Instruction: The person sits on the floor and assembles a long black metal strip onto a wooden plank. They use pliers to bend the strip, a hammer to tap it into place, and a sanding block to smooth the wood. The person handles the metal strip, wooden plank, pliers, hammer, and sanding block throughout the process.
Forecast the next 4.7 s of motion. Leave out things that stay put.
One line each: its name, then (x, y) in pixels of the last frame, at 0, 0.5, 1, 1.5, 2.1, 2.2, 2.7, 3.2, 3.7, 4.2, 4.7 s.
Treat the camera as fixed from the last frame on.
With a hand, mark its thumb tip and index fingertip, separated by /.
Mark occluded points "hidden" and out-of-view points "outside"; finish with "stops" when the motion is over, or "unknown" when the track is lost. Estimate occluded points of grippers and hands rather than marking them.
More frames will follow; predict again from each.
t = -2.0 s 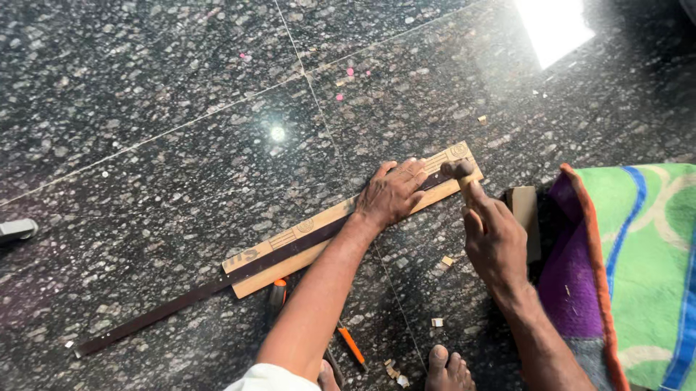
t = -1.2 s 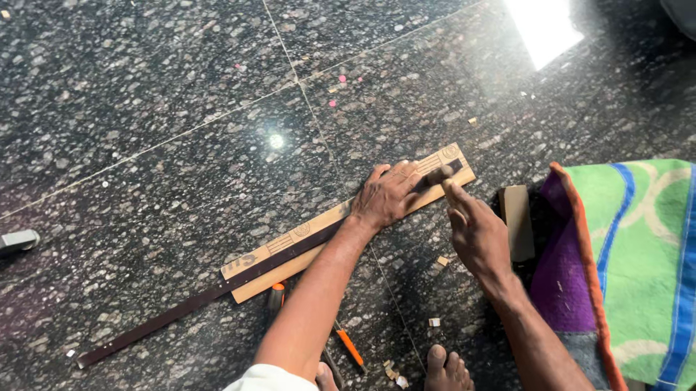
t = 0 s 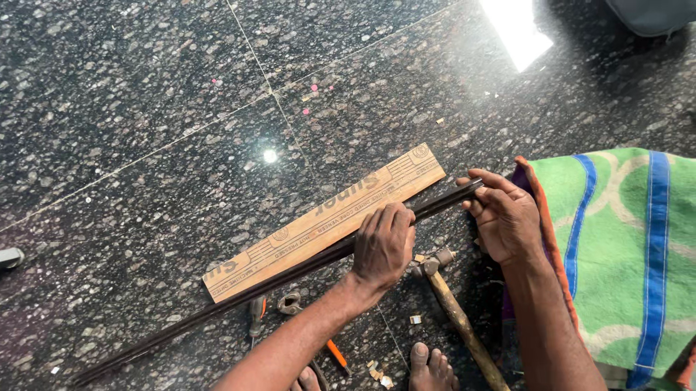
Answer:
long black metal strip: (291, 275) (312, 266) (366, 196) (372, 183) (404, 193) (405, 191) (424, 174) stops
tan sanding block: (487, 215) (487, 215) (487, 215) (487, 215) (487, 214) (485, 216) (415, 222) (378, 202) (375, 201) (379, 219) (381, 203)
left hand: (413, 226)/(410, 216) (402, 223)/(401, 217) (358, 207)/(360, 195) (341, 226)/(329, 204) (359, 227)/(359, 206) (351, 230)/(352, 209) (366, 217)/(357, 205) stops
right hand: (483, 188)/(473, 172) (507, 169)/(496, 165) (506, 134)/(511, 128) (468, 252)/(486, 233) (476, 223)/(495, 202) (476, 226)/(491, 205) (408, 235)/(419, 207) (369, 218)/(377, 196) (369, 212)/(377, 192) (372, 212)/(377, 189) (373, 212)/(382, 191)

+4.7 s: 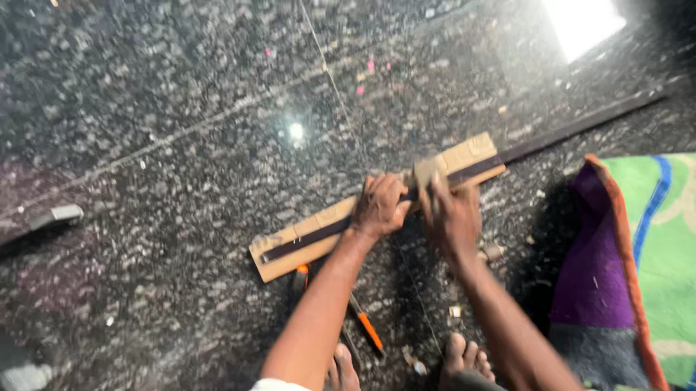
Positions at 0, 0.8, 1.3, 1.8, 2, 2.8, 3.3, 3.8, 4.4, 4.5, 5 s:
tan sanding block: (434, 193) (432, 184) (432, 205) (450, 200) (433, 192) (446, 191) (451, 171) (436, 195) (438, 207) (438, 182) (514, 173)
right hand: (420, 201)/(432, 181) (417, 202)/(428, 183) (419, 199)/(429, 179) (439, 205)/(451, 186) (421, 200)/(433, 182) (432, 189)/(445, 173) (437, 186)/(447, 170) (422, 192)/(434, 176) (424, 196)/(435, 175) (426, 193)/(438, 174) (489, 184)/(510, 169)

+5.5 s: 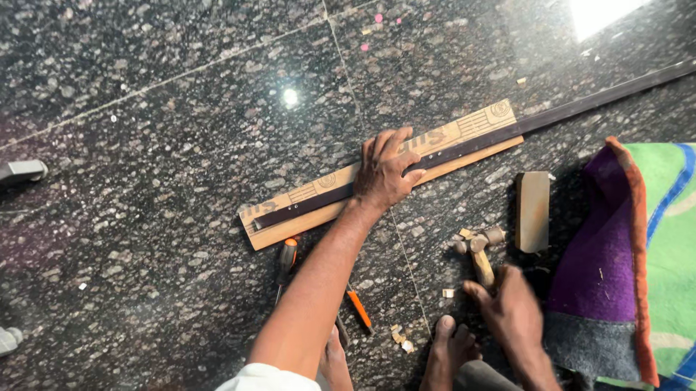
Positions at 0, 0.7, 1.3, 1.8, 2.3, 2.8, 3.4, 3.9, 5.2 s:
long black metal strip: (494, 137) (494, 136) (495, 135) (495, 137) (497, 137) (512, 166) (573, 185) (557, 166) (570, 116)
wooden-handled hammer: (497, 299) (478, 194) (478, 195) (473, 205) (478, 290) (476, 301) stops
left hand: (421, 177)/(415, 162) (426, 174)/(419, 159) (426, 173)/(418, 159) (428, 172)/(418, 159) (421, 172)/(416, 158) (433, 184)/(431, 178) (292, 223)/(290, 194) (311, 244)/(303, 217) (391, 190)/(389, 169)
right hand: (476, 278)/(506, 261) (468, 207)/(475, 179) (466, 209)/(472, 179) (464, 212)/(471, 181) (475, 278)/(477, 254) (527, 156)/(508, 144) (577, 185)/(571, 161) (584, 154)/(571, 144) (532, 163)/(558, 155)

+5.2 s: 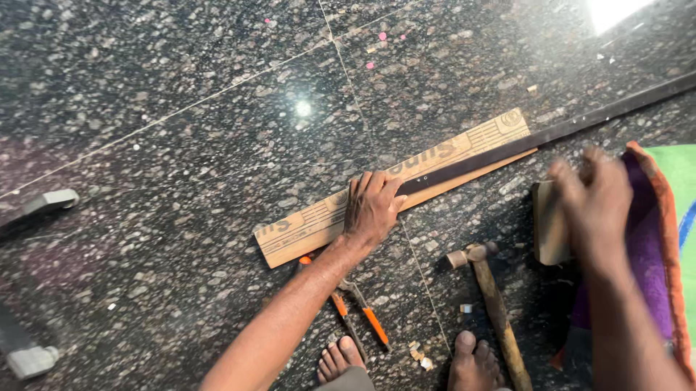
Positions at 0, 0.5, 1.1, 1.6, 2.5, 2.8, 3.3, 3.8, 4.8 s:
long black metal strip: (587, 121) (600, 114) (597, 109) (590, 98) (589, 107) (588, 105) (585, 107) (584, 105) (592, 99)
tan sanding block: (551, 223) (526, 235) (450, 204) (433, 167) (426, 195) (429, 199) (430, 175) (426, 163) (432, 195)
left hand: (404, 203)/(401, 182) (415, 196)/(408, 179) (417, 191)/(412, 174) (412, 188)/(405, 173) (401, 198)/(398, 186) (402, 196)/(399, 182) (405, 195)/(400, 181) stops
right hand: (550, 169)/(577, 160) (554, 235)/(522, 226) (436, 213)/(440, 189) (421, 184)/(427, 166) (416, 190)/(420, 170) (415, 190)/(418, 170) (421, 192)/(424, 168) (414, 189)/(419, 172) (419, 189)/(423, 167)

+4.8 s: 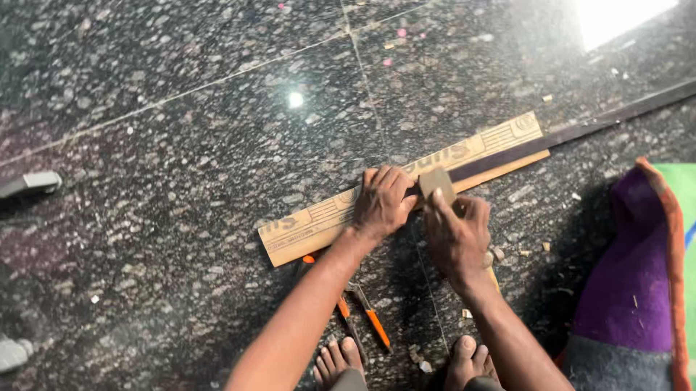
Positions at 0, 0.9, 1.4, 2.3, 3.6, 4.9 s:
wooden-handled hammer: (502, 304) (502, 304) (502, 304) hidden (514, 300) (524, 319)
tan sanding block: (444, 203) (518, 172) (442, 178) (449, 200) (562, 230) (562, 230)
right hand: (428, 195)/(435, 173) (496, 180)/(515, 161) (432, 196)/(439, 179) (437, 194)/(444, 174) (495, 278)/(510, 250) (515, 290)/(521, 263)

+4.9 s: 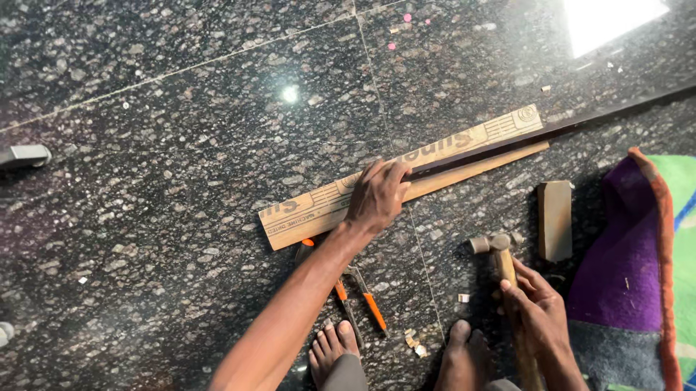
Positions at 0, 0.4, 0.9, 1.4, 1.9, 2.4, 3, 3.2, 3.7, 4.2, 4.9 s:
long black metal strip: (609, 113) (573, 140) (547, 144) (546, 137) (550, 137) (550, 142) (544, 149) (544, 148) (546, 147) (527, 151) (515, 150)
wooden-handled hammer: (515, 306) (509, 316) (509, 316) (509, 316) (508, 316) (520, 310) (486, 235) (483, 237) (485, 239) (488, 298) (485, 304)
left hand: (409, 188)/(407, 171) (374, 210)/(367, 190) (356, 208)/(345, 198) (337, 221)/(327, 212) (362, 214)/(344, 197) (385, 194)/(379, 181) (386, 190)/(384, 180) (384, 189)/(384, 179) (387, 190)/(385, 178) (372, 197)/(370, 189) (429, 185)/(422, 173)
right hand: (507, 280)/(513, 254) (505, 188)/(511, 155) (506, 176)/(507, 152) (484, 225)/(485, 206) (471, 274)/(473, 257) (500, 295)/(518, 269) (466, 225)/(469, 199) (465, 225)/(468, 203) (465, 226)/(471, 203) (479, 282)/(483, 254) (469, 295)/(480, 264)

